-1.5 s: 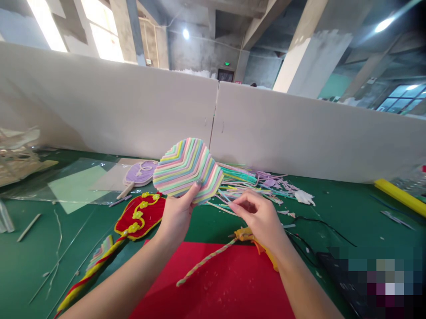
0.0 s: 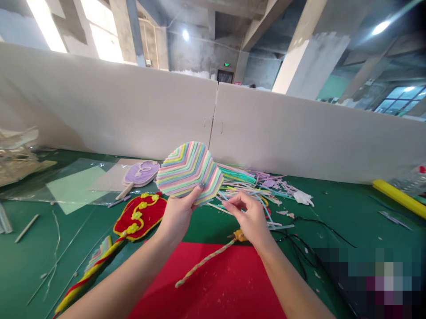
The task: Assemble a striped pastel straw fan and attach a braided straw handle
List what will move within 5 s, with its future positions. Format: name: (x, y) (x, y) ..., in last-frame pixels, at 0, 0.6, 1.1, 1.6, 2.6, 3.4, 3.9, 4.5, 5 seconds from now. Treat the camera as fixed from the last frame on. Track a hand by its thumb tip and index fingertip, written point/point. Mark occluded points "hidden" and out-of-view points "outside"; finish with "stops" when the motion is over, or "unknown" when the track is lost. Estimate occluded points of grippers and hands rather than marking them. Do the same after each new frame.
striped pastel fan head: (190, 173) (189, 171) (186, 172) (192, 173) (193, 172) (190, 178) (194, 176) (197, 178) (193, 178)
thin pale wire stick: (220, 199) (221, 200) (220, 199) (220, 199) (221, 201) (220, 202) (221, 202) (219, 208) (218, 208)
right hand: (226, 202)/(230, 209) (225, 202)/(230, 210) (227, 204)/(230, 215) (226, 202)/(231, 214) (225, 204)/(230, 213) (229, 206)/(228, 219) (227, 202)/(230, 212) (223, 205)/(228, 212) (223, 205)/(227, 215)

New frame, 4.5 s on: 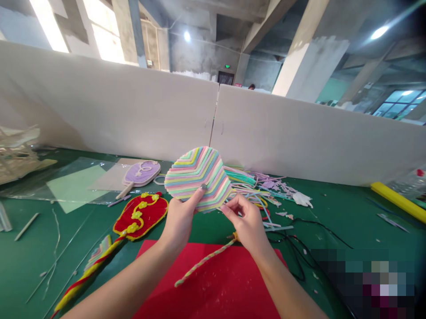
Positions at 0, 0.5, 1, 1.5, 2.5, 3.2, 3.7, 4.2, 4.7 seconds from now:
striped pastel fan head: (198, 178) (194, 178) (192, 180) (189, 179) (198, 181) (183, 174) stops
left hand: (204, 189)/(202, 178) (200, 187)/(196, 175) (198, 188)/(194, 178) (196, 185)/(192, 177) (205, 190)/(204, 181) (188, 180)/(184, 173) (189, 181)/(184, 173) (192, 183)/(188, 175) (187, 179)/(181, 170)

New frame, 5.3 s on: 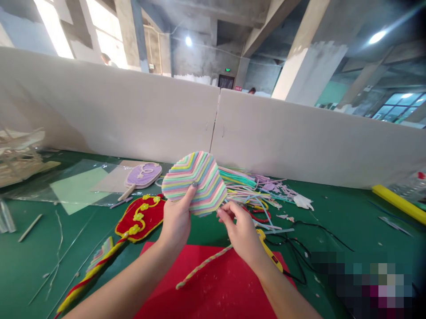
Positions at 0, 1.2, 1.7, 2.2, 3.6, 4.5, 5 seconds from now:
striped pastel fan head: (194, 183) (193, 184) (206, 183) (206, 176) (195, 179) (196, 180) (192, 179)
left hand: (195, 185)/(190, 175) (194, 185)/(190, 176) (202, 186)/(204, 177) (202, 186)/(206, 178) (192, 181)/(192, 175) (191, 180)/(191, 173) (189, 180)/(187, 174)
right hand: (221, 208)/(222, 219) (218, 209)/(220, 220) (224, 205)/(222, 208) (239, 204)/(224, 190) (228, 206)/(226, 211) (228, 207)/(227, 213) (228, 206)/(226, 206)

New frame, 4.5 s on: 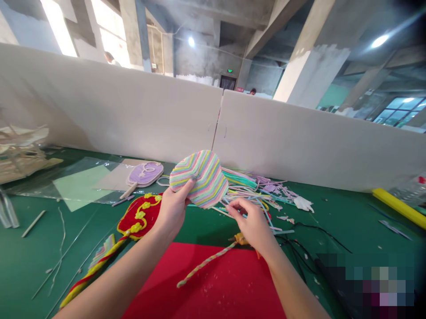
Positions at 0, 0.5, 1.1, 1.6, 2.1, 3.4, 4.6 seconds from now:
striped pastel fan head: (199, 179) (195, 178) (196, 179) (185, 174) (188, 175) (212, 188) (213, 188)
thin pale wire stick: (223, 205) (221, 202) (224, 201) (221, 195) (223, 195) (247, 188) (249, 188)
left hand: (195, 179)/(194, 172) (192, 179)/(190, 174) (194, 181)/(192, 177) (183, 177)/(180, 172) (185, 178)/(182, 173) (208, 201)/(206, 192) (210, 201)/(207, 191)
right hand: (230, 207)/(229, 212) (230, 206)/(228, 206) (232, 207)/(227, 205) (234, 203)/(230, 199) (235, 203)/(231, 200) (258, 196)/(252, 194) (260, 196)/(256, 197)

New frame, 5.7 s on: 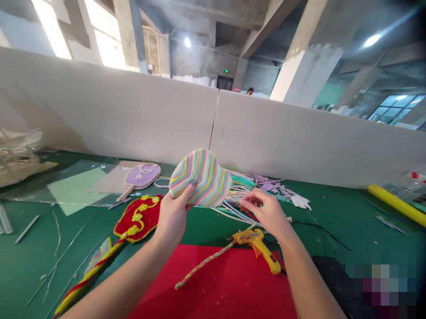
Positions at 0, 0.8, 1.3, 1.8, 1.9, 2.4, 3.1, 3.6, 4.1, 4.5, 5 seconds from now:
striped pastel fan head: (200, 178) (201, 178) (204, 181) (203, 182) (202, 183) (203, 182) (202, 183) (201, 184) (252, 169) (243, 170) (206, 190)
thin pale wire stick: (235, 200) (236, 203) (237, 203) (236, 203) (235, 202) (232, 201) (233, 200) (232, 199) (234, 224) (236, 249) (228, 239)
left hand: (195, 185)/(192, 178) (197, 186)/(194, 180) (200, 185)/(201, 179) (200, 186)/(200, 180) (200, 186)/(199, 181) (200, 186)/(199, 180) (195, 184)/(196, 181) (195, 184)/(194, 181) (181, 173)/(205, 179) (195, 178)/(211, 181) (207, 191)/(207, 184)
right hand: (241, 200)/(243, 204) (243, 205)/(246, 210) (244, 203)/(247, 207) (241, 202)/(244, 206) (242, 200)/(244, 205) (237, 202)/(240, 206) (238, 200)/(241, 204) (238, 200)/(239, 200) (263, 192)/(257, 185) (252, 185)/(245, 186) (223, 201)/(216, 202)

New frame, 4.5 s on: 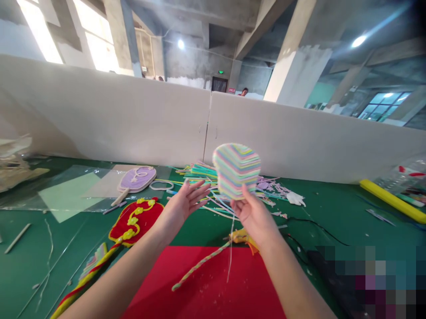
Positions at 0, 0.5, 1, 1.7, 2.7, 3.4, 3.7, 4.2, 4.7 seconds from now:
striped pastel fan head: (236, 170) (201, 191) (187, 183) (191, 182) (186, 180) stops
thin pale wire stick: (230, 248) (223, 239) (212, 206) (216, 210) (214, 205) (212, 207) stops
left hand: (189, 179)/(206, 182) (201, 192)/(202, 185) (189, 187)/(185, 178) (191, 188)/(187, 177) (186, 184)/(182, 174) stops
right hand: (245, 184)/(239, 186) (217, 201)/(211, 203) (218, 206)/(217, 208) (217, 209)/(219, 214) (220, 205)/(217, 211) (219, 208)/(215, 211) (218, 209)/(216, 213) stops

